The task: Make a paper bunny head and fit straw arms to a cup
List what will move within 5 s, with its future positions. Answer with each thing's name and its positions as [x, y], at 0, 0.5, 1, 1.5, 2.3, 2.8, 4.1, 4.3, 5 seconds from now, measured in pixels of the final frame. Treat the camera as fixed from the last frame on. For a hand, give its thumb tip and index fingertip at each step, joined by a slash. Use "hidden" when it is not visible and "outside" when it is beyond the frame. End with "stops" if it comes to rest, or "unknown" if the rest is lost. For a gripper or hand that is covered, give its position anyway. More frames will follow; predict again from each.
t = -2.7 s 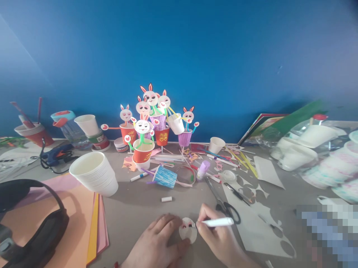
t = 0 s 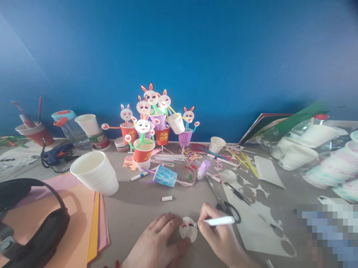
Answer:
white marker with black tip: [215, 221] [215, 221] [216, 221] [213, 225] [210, 226] stops
right hand: [201, 219]/[207, 228] [200, 218]/[208, 228] [201, 217]/[209, 227] [195, 221]/[201, 232] stops

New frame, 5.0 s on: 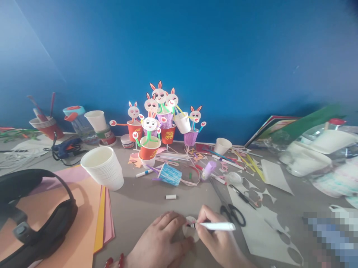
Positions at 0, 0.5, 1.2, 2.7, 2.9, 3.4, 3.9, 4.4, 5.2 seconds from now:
white marker with black tip: [214, 226] [214, 226] [214, 226] [220, 227] [223, 233] [230, 227] [222, 214] [204, 206] [202, 217]
white marker cap: [171, 197] [171, 197] [171, 197] [171, 197] [171, 197] [171, 197] [171, 197] [172, 205] [177, 224]
left hand: [185, 249]/[196, 242] [186, 248]/[196, 242] [187, 247]/[196, 241] [186, 246]/[194, 238] [185, 246]/[194, 239] [181, 241]/[191, 237] [171, 216]/[179, 210] [169, 206]/[171, 209] [176, 226]/[172, 228]
right hand: [198, 220]/[204, 231] [197, 221]/[204, 232] [197, 220]/[205, 231] [201, 227]/[205, 232] [202, 231]/[207, 238] [207, 221]/[213, 227] [211, 206]/[205, 210] [193, 206]/[196, 210] [192, 217]/[195, 223]

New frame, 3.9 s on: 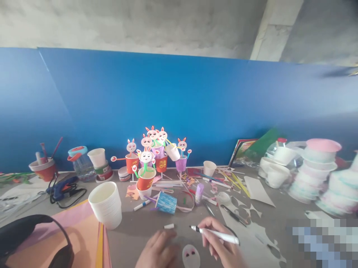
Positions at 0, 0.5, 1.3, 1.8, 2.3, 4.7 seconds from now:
white marker with black tip: [216, 234] [200, 230] [198, 241] [193, 231] [186, 224] [186, 224]
white marker cap: [169, 226] [171, 236] [178, 254] [171, 242] [167, 233] [166, 228]
black gel pen: [233, 215] [233, 215] [233, 215] [233, 215] [235, 217] [218, 258]
left hand: [171, 249]/[179, 241] [168, 236]/[170, 240] [176, 254]/[173, 261] unknown
right hand: [203, 226]/[201, 234] [189, 229]/[193, 234] [189, 240]/[192, 247] [187, 229]/[184, 232] [245, 222]/[241, 224] [188, 246]/outside

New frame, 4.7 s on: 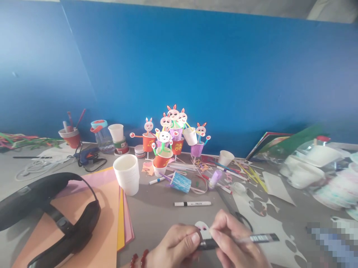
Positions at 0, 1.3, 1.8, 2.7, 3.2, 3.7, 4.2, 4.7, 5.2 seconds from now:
black gel pen: [243, 240] hidden hidden [251, 231] [235, 233] [232, 232] stops
black pen cap: [205, 244] hidden hidden [190, 255] [191, 260] [191, 265] stops

